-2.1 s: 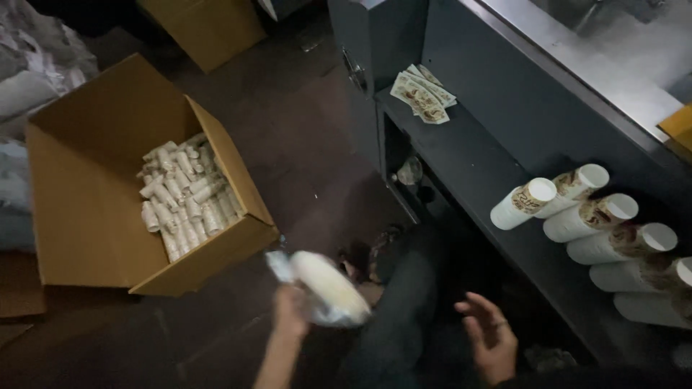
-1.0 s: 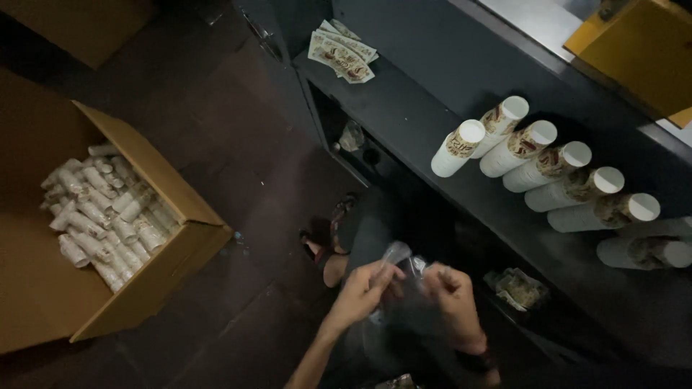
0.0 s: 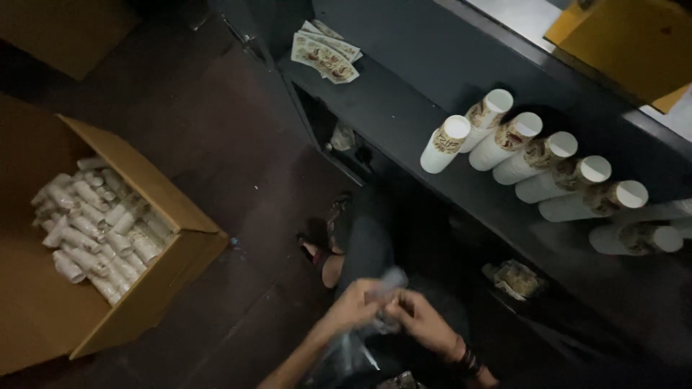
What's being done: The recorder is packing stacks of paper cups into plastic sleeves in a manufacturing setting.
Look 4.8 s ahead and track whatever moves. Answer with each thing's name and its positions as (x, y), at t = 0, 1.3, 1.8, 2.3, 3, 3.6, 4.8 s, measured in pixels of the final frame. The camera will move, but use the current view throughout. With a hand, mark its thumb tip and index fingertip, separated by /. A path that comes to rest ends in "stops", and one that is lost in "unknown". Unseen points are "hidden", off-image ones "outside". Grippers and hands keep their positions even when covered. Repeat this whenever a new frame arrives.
short stack of paper cups: (444, 144) (354, 320) (405, 335) hidden hidden hidden hidden
clear plastic sleeve: (362, 330) (354, 320) (404, 335) hidden hidden hidden hidden
clear plastic sleeve: hidden hidden hidden hidden (414, 299) (418, 309) (423, 372)
left hand: (389, 301)/(391, 304) (410, 258)/(411, 259) (403, 303)/(401, 297) unknown
right hand: (389, 307)/(388, 312) (401, 298)/(384, 293) (428, 275)/(415, 269) (433, 267)/(422, 259) (426, 285)/(431, 299) (436, 282)/(422, 270) (439, 373)/(433, 374)

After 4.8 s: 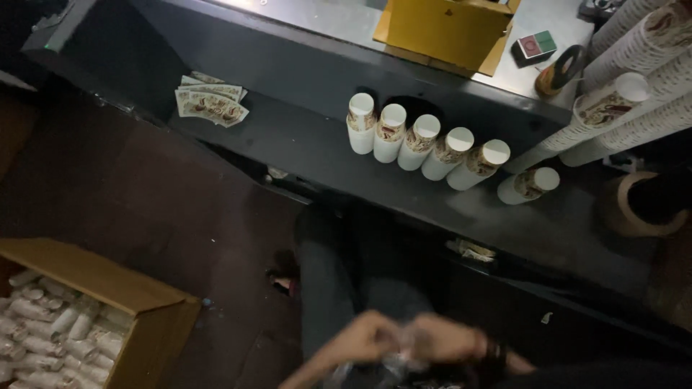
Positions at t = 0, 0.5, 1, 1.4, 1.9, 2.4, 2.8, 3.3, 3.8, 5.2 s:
short stack of paper cups: (479, 164) (473, 184) (399, 286) (363, 339) (391, 352) (187, 381) hidden hidden hidden hidden
short stack of paper cups: (448, 153) (448, 153) (448, 153) (448, 153) (448, 153) (448, 153) (448, 153) (448, 153) (448, 153) (439, 224)
clear plastic sleeve: (395, 354) (461, 231) (395, 291) (362, 331) (386, 345) (187, 381) hidden hidden hidden hidden
clear plastic sleeve: hidden hidden hidden hidden hidden hidden (354, 295) (357, 304) (371, 303) (432, 224)
left hand: (405, 344)/(400, 347) (461, 172)/(466, 172) (409, 247)/(414, 251) (373, 308)/(375, 298) (377, 317)/(379, 291) (164, 344)/(173, 332) (367, 296)/(366, 293) (350, 279)/(367, 286) (361, 293)/(367, 300) (406, 227)/(408, 225)
right hand: (408, 350)/(407, 352) (502, 149)/(505, 148) (431, 254)/(425, 252) (382, 305)/(377, 325) (364, 302)/(359, 293) (363, 267)/(355, 258) (363, 278)/(359, 277) (379, 274)/(369, 287) (387, 270)/(377, 277) (438, 228)/(441, 203)

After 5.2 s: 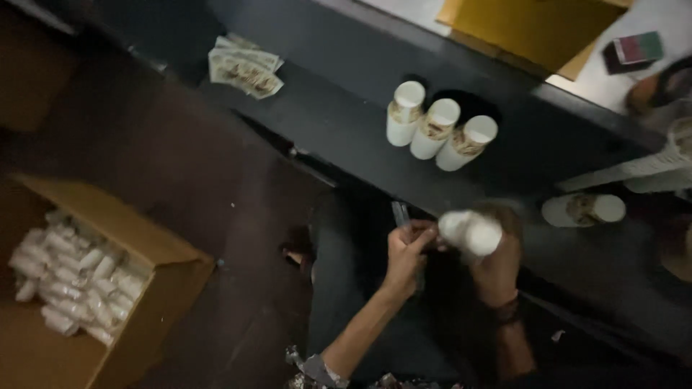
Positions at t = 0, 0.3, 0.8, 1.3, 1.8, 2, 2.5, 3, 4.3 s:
short stack of paper cups: (469, 232) (384, 324) (372, 321) (263, 307) hidden hidden hidden hidden hidden
short stack of paper cups: (466, 144) (466, 144) (466, 144) (466, 144) (466, 144) (466, 144) (466, 144) (466, 144) (401, 284)
clear plastic sleeve: (463, 232) (383, 325) (369, 318) (261, 311) hidden hidden hidden hidden hidden
clear plastic sleeve: hidden hidden hidden hidden (308, 310) (365, 292) (372, 301) (391, 316) (397, 288)
left hand: (435, 231)/(437, 228) (413, 273)/(416, 267) (365, 302)/(371, 294) (214, 316)/(239, 296) (343, 294)/(314, 252) (373, 302)/(354, 256) (350, 272)/(373, 272) (380, 286)/(383, 297) (408, 248)/(415, 249)
right hand: (469, 237)/(477, 212) (424, 296)/(417, 282) (400, 255)/(389, 263) (370, 280)/(370, 263) (338, 295)/(337, 286) (375, 280)/(375, 282) (384, 276)/(377, 277) (407, 274)/(405, 289) (440, 255)/(438, 248)

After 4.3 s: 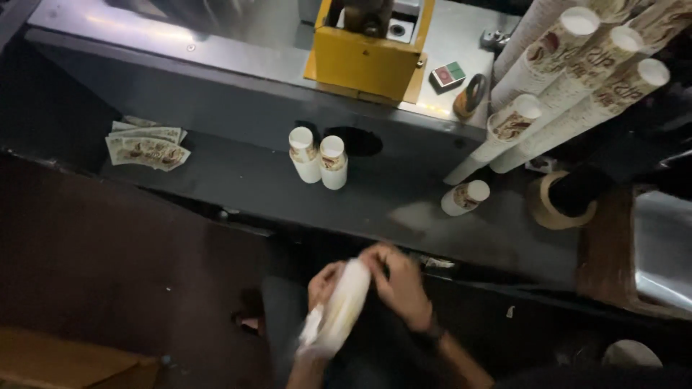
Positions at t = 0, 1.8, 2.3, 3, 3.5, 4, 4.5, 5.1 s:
long stack of paper cups: hidden outside (654, 151) (304, 297) (404, 157) (375, 130) (394, 125) (481, 164)
short stack of paper cups: (465, 198) (465, 198) (465, 198) (465, 198) (465, 198) (465, 198) (465, 198) (418, 198)
right hand: (361, 267)/(359, 261) outside unknown

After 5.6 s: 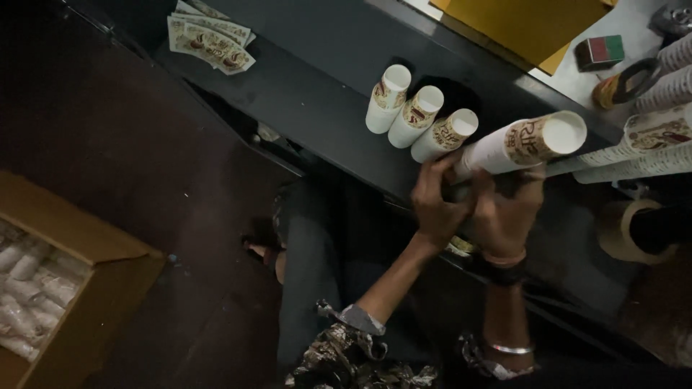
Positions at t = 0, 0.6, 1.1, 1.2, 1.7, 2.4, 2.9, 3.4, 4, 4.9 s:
long stack of paper cups: (519, 146) (597, 210) outside outside outside (676, 183) (570, 205) (647, 224) (567, 200) (570, 149)
short stack of paper cups: (460, 182) (485, 147) stops
tall stack of paper cups: (627, 138) (627, 138) (627, 138) (627, 138) (558, 191) (508, 180) (511, 160) stops
short stack of paper cups: hidden hidden hidden hidden hidden hidden hidden (524, 205) (460, 192) (431, 142)
left hand: (480, 177)/(456, 154) (461, 196)/(449, 175) (465, 200)/(461, 184) (464, 201)/(460, 185) (507, 216)/(494, 181) (509, 197)/(482, 177) (535, 229)/(518, 199) (536, 220)/(507, 198) (474, 204)/(449, 187) (373, 253)/(367, 235)
right hand: (476, 177)/(500, 152) (536, 208)/(589, 202) outside (691, 142)/outside (546, 197)/(576, 176) (582, 194)/(654, 167) (537, 222)/(588, 191) (579, 211)/(651, 200) (542, 213)/(568, 201) unknown

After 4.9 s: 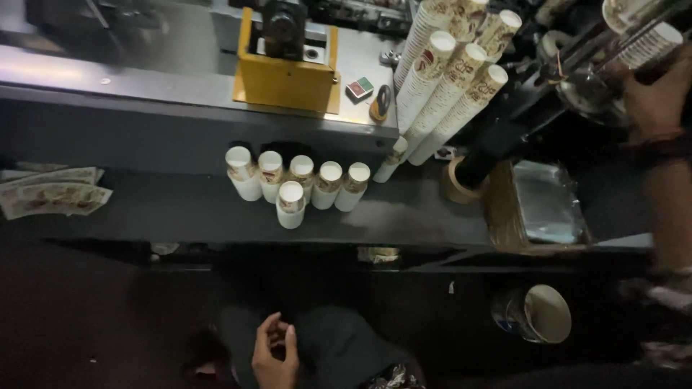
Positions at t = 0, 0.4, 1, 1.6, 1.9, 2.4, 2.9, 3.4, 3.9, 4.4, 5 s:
long stack of paper cups: (390, 160) (390, 160) (390, 160) (390, 160) (390, 160) (390, 160) (382, 182) (376, 225) (372, 216) stops
small stack of printed paper cups: hidden hidden (292, 316) (298, 324) (303, 323) (335, 291) (398, 164) (378, 205) (398, 190) (381, 199) (381, 199)
left hand: (290, 328)/(278, 315) (298, 332)/(288, 315) (283, 332)/(275, 306) (286, 339)/(286, 315) (292, 340)/(291, 315) (307, 312)/(335, 293) (353, 290)/(355, 282) (373, 230)/(350, 209) (375, 222)/(347, 211) (377, 222)/(345, 213) (373, 226)/(340, 219)

